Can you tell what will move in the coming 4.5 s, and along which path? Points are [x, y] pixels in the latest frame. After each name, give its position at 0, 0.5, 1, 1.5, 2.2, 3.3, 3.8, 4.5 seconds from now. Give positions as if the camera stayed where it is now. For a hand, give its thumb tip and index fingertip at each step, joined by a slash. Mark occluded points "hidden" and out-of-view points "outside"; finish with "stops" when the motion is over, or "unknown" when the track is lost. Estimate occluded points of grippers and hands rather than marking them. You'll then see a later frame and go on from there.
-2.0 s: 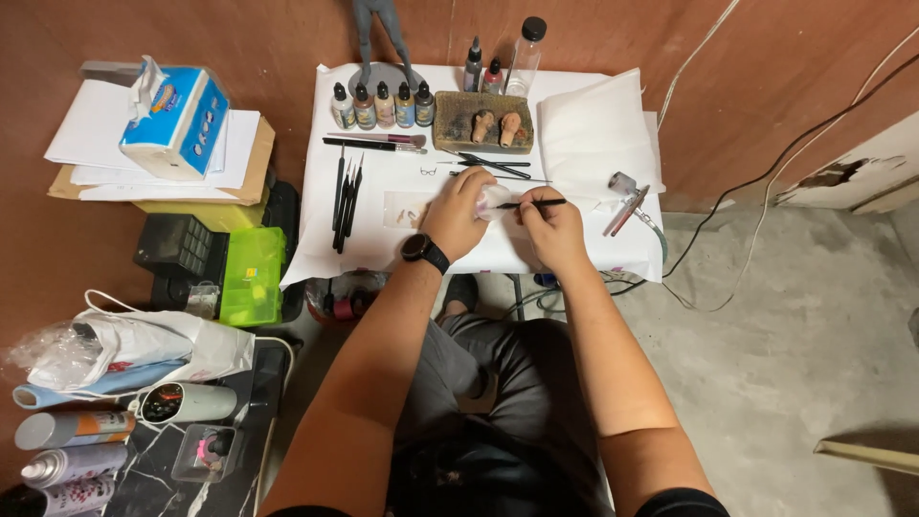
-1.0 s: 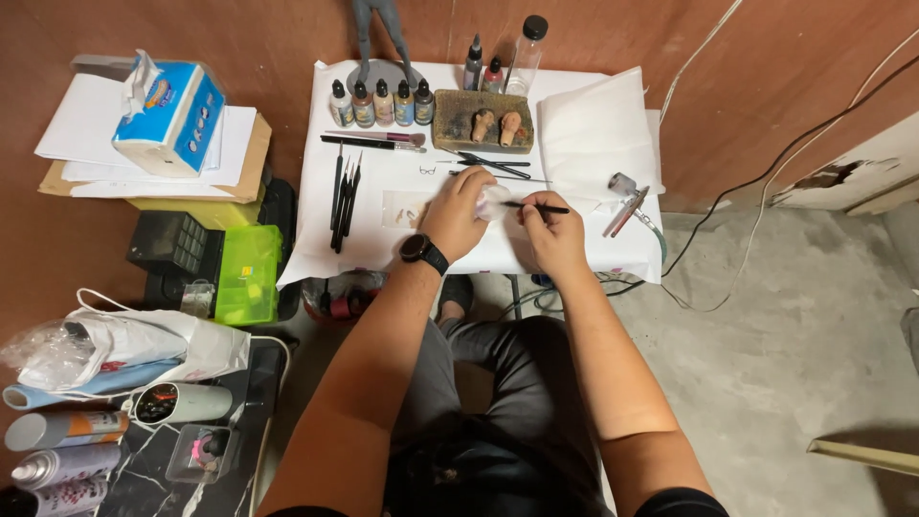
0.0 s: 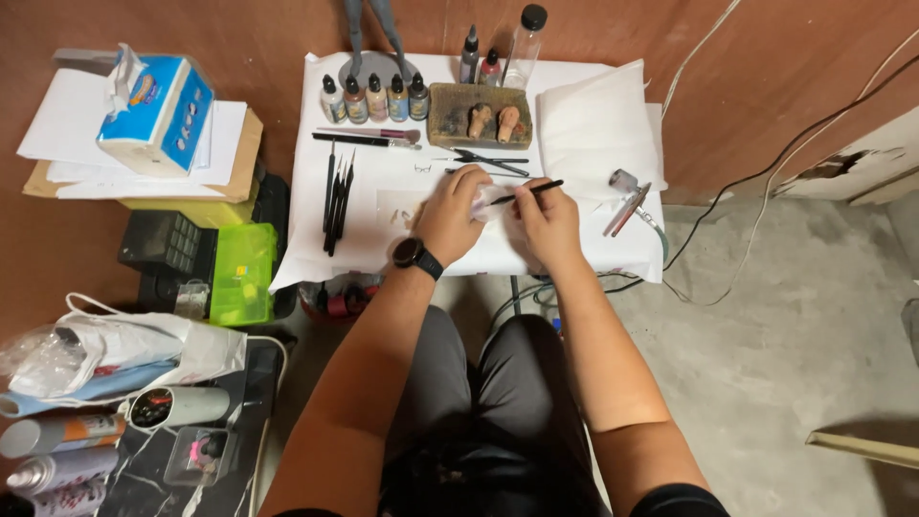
black fine-tip paintbrush: [523, 194] [518, 193] [518, 181] [525, 193] [530, 217] [529, 214] [525, 200] [534, 207]
right hand: [524, 190]/[520, 196] [516, 185]/[512, 194] [516, 174]/[511, 187] [523, 184]/[517, 195] [530, 212]/[522, 214] [531, 208]/[523, 210] [525, 196]/[518, 202] [532, 200]/[525, 204]

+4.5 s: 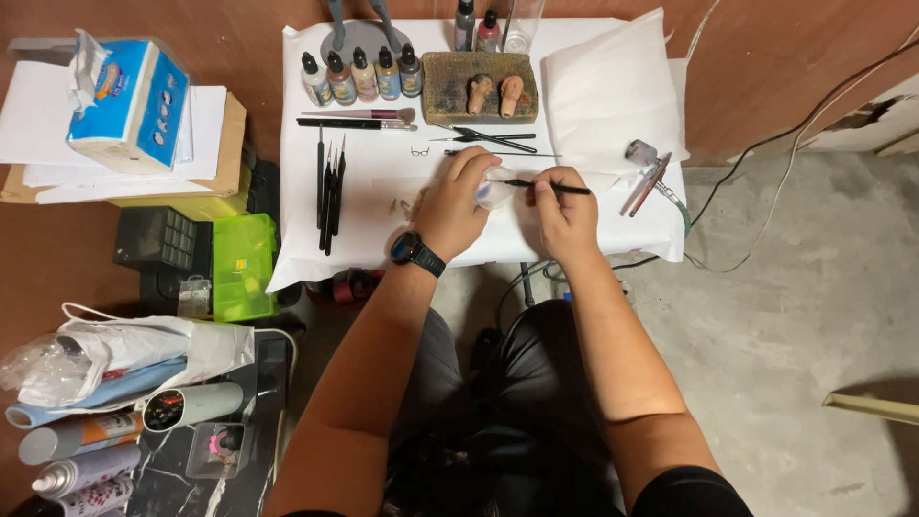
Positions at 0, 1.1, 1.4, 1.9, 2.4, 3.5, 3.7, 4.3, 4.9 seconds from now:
black fine-tip paintbrush: [544, 187] [533, 197] [533, 200] [539, 195] [531, 199] stops
right hand: [542, 179]/[534, 184] [529, 198]/[521, 198] stops

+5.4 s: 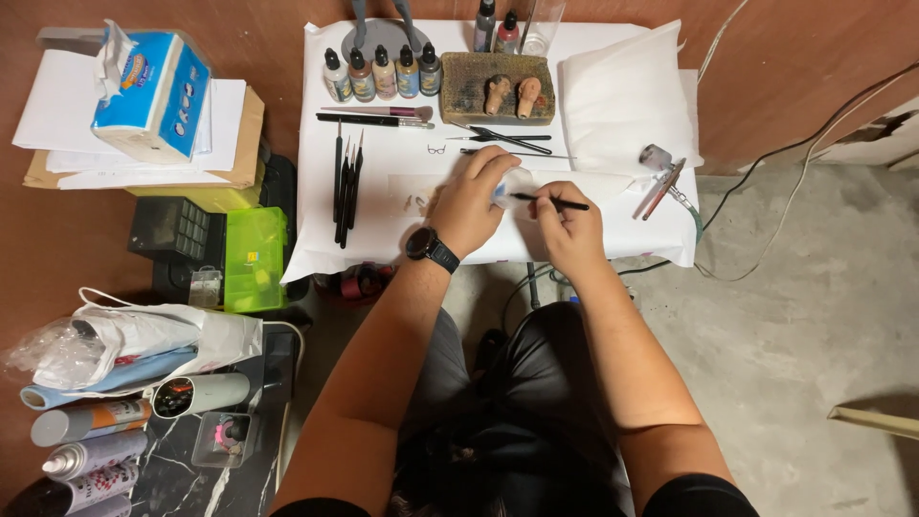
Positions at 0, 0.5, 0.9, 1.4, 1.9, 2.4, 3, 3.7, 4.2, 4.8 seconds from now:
right hand: [544, 200]/[535, 201] [544, 199]/[537, 198] [546, 198]/[537, 198] [542, 200]/[535, 201] [544, 199]/[536, 199] [544, 200]/[535, 201] [544, 201]/[536, 201] [546, 199]/[537, 199] [547, 199]/[538, 199] [569, 188]/[558, 194]

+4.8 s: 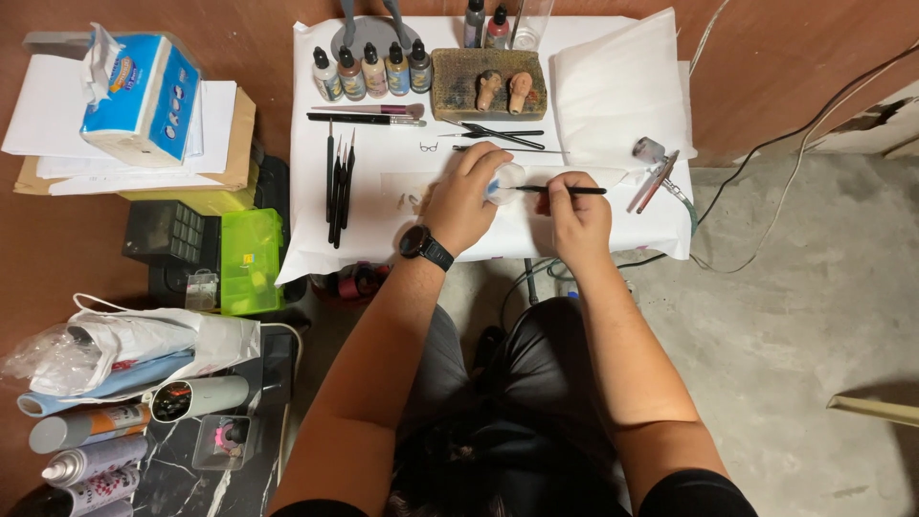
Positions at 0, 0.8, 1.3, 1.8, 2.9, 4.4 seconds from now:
black fine-tip paintbrush: [554, 190] [592, 213] [596, 194] [581, 223] [598, 200] [612, 182]
right hand: [562, 182]/[551, 188] [596, 212]/[586, 210] [601, 187]/[592, 199] [582, 221]/[576, 216] [609, 191]/[596, 201] [629, 196]/[617, 179]

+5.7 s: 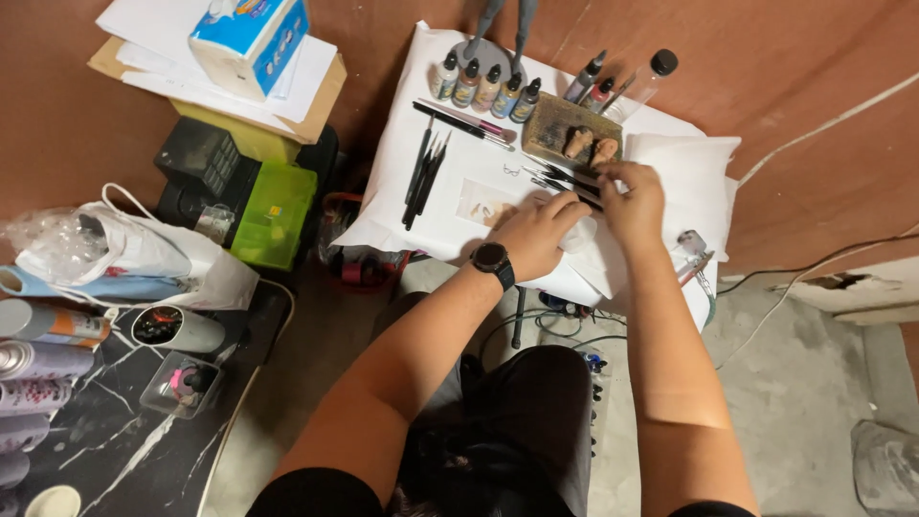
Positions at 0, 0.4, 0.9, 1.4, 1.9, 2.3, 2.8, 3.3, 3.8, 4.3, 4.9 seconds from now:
black fine-tip paintbrush: [434, 174] [434, 174] [440, 176] [448, 184] [677, 241] [630, 251] [603, 251] [678, 261] [660, 253] [655, 253] [613, 156]
small clear plastic cup: [576, 231] hidden hidden hidden [558, 227] [573, 227] stops
left hand: [552, 240]/[587, 209] [559, 241]/[549, 241] [529, 236]/[518, 238] [553, 234]/[536, 236] [548, 240]/[581, 207] [553, 234]/[585, 206] [553, 237]/[587, 212] [553, 235]/[588, 210] [547, 236]/[584, 209] stops
right hand: [599, 180]/[599, 170] [489, 178]/[483, 174] [455, 167]/[442, 167] [456, 171]/[448, 165] [656, 236]/[657, 232] [614, 246]/[614, 242] [589, 247]/[586, 240] [663, 253]/[657, 248] [646, 249]/[643, 247] [640, 251]/[641, 252] [646, 166]/[626, 156]

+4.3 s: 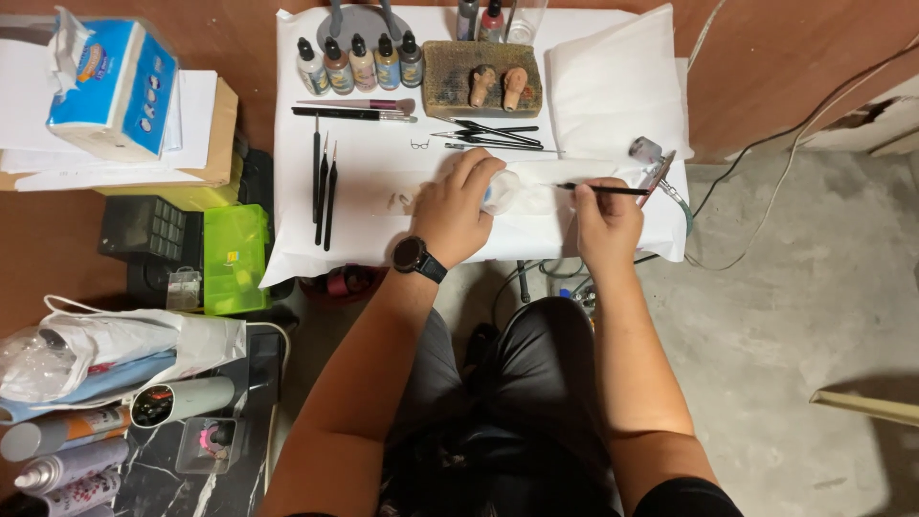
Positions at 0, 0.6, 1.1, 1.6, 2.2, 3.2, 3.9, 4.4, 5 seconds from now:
black fine-tip paintbrush: [599, 188] [511, 99] [496, 127] hidden hidden hidden hidden hidden hidden
black fine-tip paintbrush: [330, 201] [330, 201] [330, 201] [330, 201] [342, 206] [559, 202] [540, 206] stops
left hand: [476, 208]/[503, 167] [476, 216]/[498, 172] [475, 215]/[495, 171] [483, 205]/[493, 179] [518, 209]/[500, 169] [480, 213]/[504, 172] stops
right hand: [586, 188]/[587, 189] [555, 95]/[532, 91] [523, 132]/[521, 119] [375, 200]/[368, 193] [342, 213]/[331, 209] [562, 205]/[564, 201] [542, 206]/[540, 203] stops

